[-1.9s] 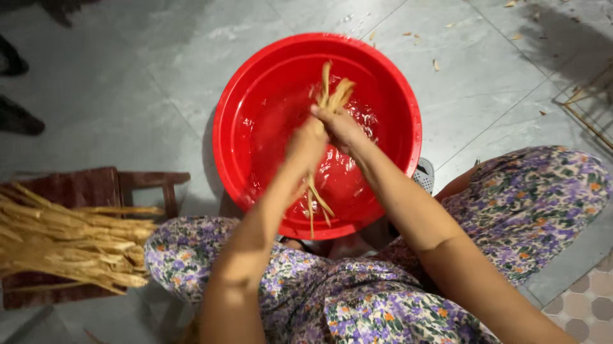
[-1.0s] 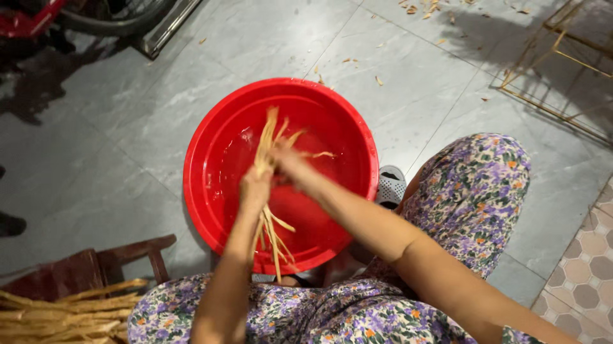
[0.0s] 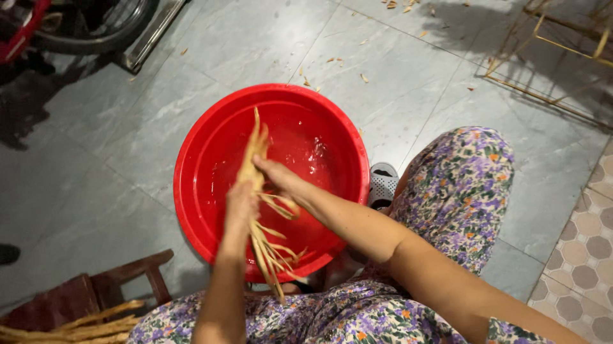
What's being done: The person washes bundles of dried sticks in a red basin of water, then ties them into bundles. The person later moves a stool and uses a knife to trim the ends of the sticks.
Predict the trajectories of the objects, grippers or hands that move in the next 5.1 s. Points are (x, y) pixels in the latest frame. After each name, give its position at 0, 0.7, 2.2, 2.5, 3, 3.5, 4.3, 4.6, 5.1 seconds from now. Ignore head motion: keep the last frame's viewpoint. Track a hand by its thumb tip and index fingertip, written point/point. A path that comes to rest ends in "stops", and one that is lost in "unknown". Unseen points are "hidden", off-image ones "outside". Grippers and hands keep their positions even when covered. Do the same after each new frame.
small bunch of dried stalks: (251, 196) (258, 190) (273, 208) (305, 202) (268, 197) (290, 200) (285, 172) (286, 166) (291, 157)
left hand: (251, 179)/(256, 181) (257, 192)/(250, 177) (276, 187)/(280, 187) (306, 209)/(302, 205) (272, 194)/(274, 195) (288, 222)/(290, 217) (274, 209)/(258, 189) (245, 159)/(232, 157) (312, 161)/(274, 130)
right hand: (252, 151)/(249, 164) (330, 122)/(320, 129) (256, 163)/(246, 174) (291, 138)/(284, 139) (289, 125)/(257, 148) (298, 119)/(292, 121) (289, 96)/(283, 91) (279, 93)/(275, 99) (275, 101)/(269, 106)

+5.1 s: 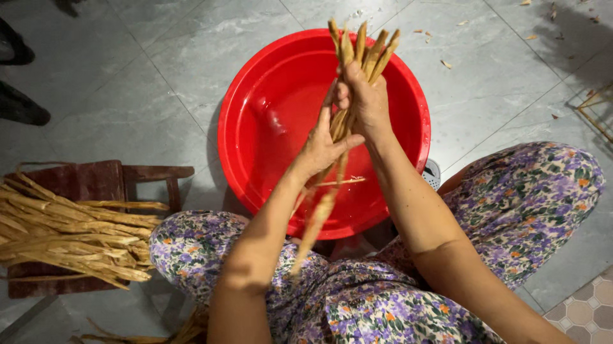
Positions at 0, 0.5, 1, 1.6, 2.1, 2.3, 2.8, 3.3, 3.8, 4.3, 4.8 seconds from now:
small bunch of dried stalks: (342, 124) (333, 128) (326, 131) (323, 132) (326, 133) (325, 133) (319, 131) (322, 134) (323, 133) (333, 130) (340, 130)
left hand: (360, 136)/(334, 91) (346, 125)/(343, 114) (321, 111)/(337, 114) (328, 116)/(328, 107) (324, 116)/(337, 113) (325, 114)/(335, 112) (324, 113)/(330, 112) (326, 111)/(337, 117) (329, 114)/(338, 118) (335, 120)/(333, 110) (337, 128)/(336, 130)
right hand: (350, 62)/(340, 65) (372, 53)/(368, 46) (363, 60)/(343, 62) (333, 83)/(335, 69) (341, 76)/(343, 60) (341, 78)/(341, 65) (328, 91)/(327, 84) (338, 83)/(338, 77) (330, 90)/(331, 82) (347, 72)/(351, 71) (346, 87)/(332, 76)

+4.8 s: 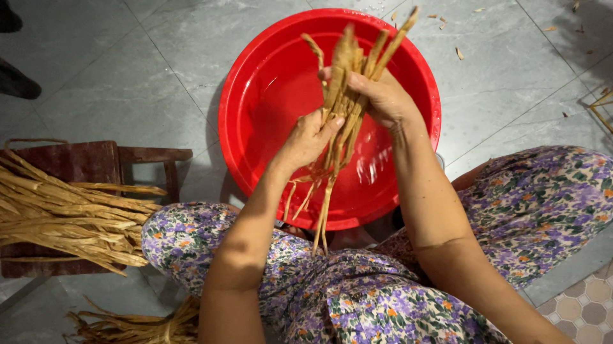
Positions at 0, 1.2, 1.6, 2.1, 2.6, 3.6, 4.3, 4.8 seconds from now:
small bunch of dried stalks: (343, 119) (346, 116) (341, 117) (340, 114) (334, 115) (325, 115) (334, 111) (339, 117)
left hand: (339, 118)/(338, 120) (330, 110)/(341, 95) (334, 110)/(336, 105) (331, 100)/(339, 101) (348, 124)/(342, 119) (341, 109)/(336, 120) (345, 118)/(328, 107) (332, 127)/(314, 87)
right hand: (352, 75)/(337, 61) (347, 80)/(367, 23) (332, 85)/(337, 64) (341, 74)/(335, 64) (349, 72)/(353, 35) (331, 84)/(331, 56) (347, 66)/(345, 56) (379, 80)/(382, 77)

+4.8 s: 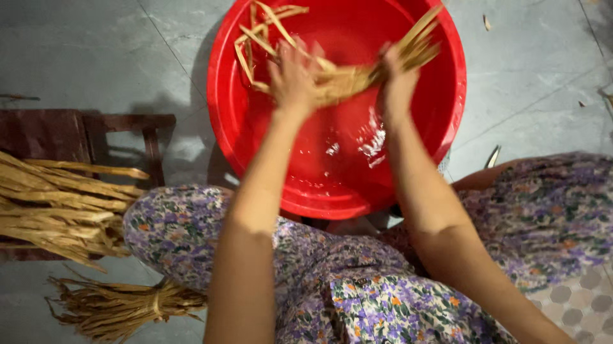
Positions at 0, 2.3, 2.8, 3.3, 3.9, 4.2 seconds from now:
small bunch of dried stalks: (340, 81) outside (183, 83) (10, 177) hidden hidden
large bundle of dried stalks: (50, 208) (50, 208) (50, 208) (50, 208) (44, 180) (67, 164)
left hand: (331, 91)/(314, 43) (370, 33)/(352, 12) unknown

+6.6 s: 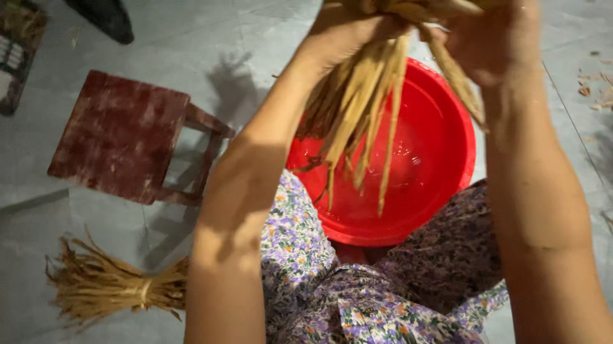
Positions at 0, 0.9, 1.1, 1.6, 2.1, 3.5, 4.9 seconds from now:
large bundle of dried stalks: (369, 53) (371, 65) (368, 64) (368, 63) (406, 85) (362, 77) (426, 114)
left hand: (400, 26)/(406, 16) (385, 40)/(388, 18) (384, 37)/(391, 14) (385, 51)/(382, 31) (413, 93)/(428, 58) (383, 67)/(356, 23) (402, 105)/(394, 100)
right hand: outside (435, 17)/(430, 12) (444, 15)/(434, 15) (437, 26)/(430, 27) (410, 52)/(416, 21) (407, 93)/(393, 84) (399, 55)/(395, 61)

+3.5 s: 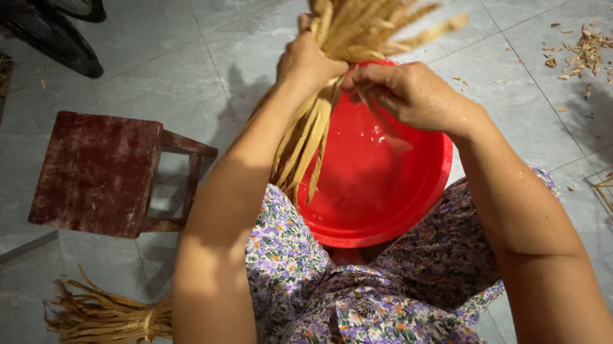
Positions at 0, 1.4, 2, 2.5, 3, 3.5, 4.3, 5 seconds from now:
large bundle of dried stalks: (321, 81) (346, 120) (354, 106) (358, 94) (357, 99) (359, 94) (359, 96) (371, 86)
left hand: (346, 67)/(313, 28) (368, 102)/(361, 97) (359, 81)/(354, 91) (355, 69)/(352, 67) (346, 75)/(351, 66) (357, 68)/(350, 68) (365, 68)/(366, 64) (379, 66)/(377, 50)
right hand: (366, 92)/(351, 84) (357, 54)/(355, 60) (356, 50)/(354, 43) (361, 50)/(367, 28) (350, 69)/(349, 50) (365, 41)/(361, 36) (379, 54)/(373, 32) (390, 42)/(392, 53)

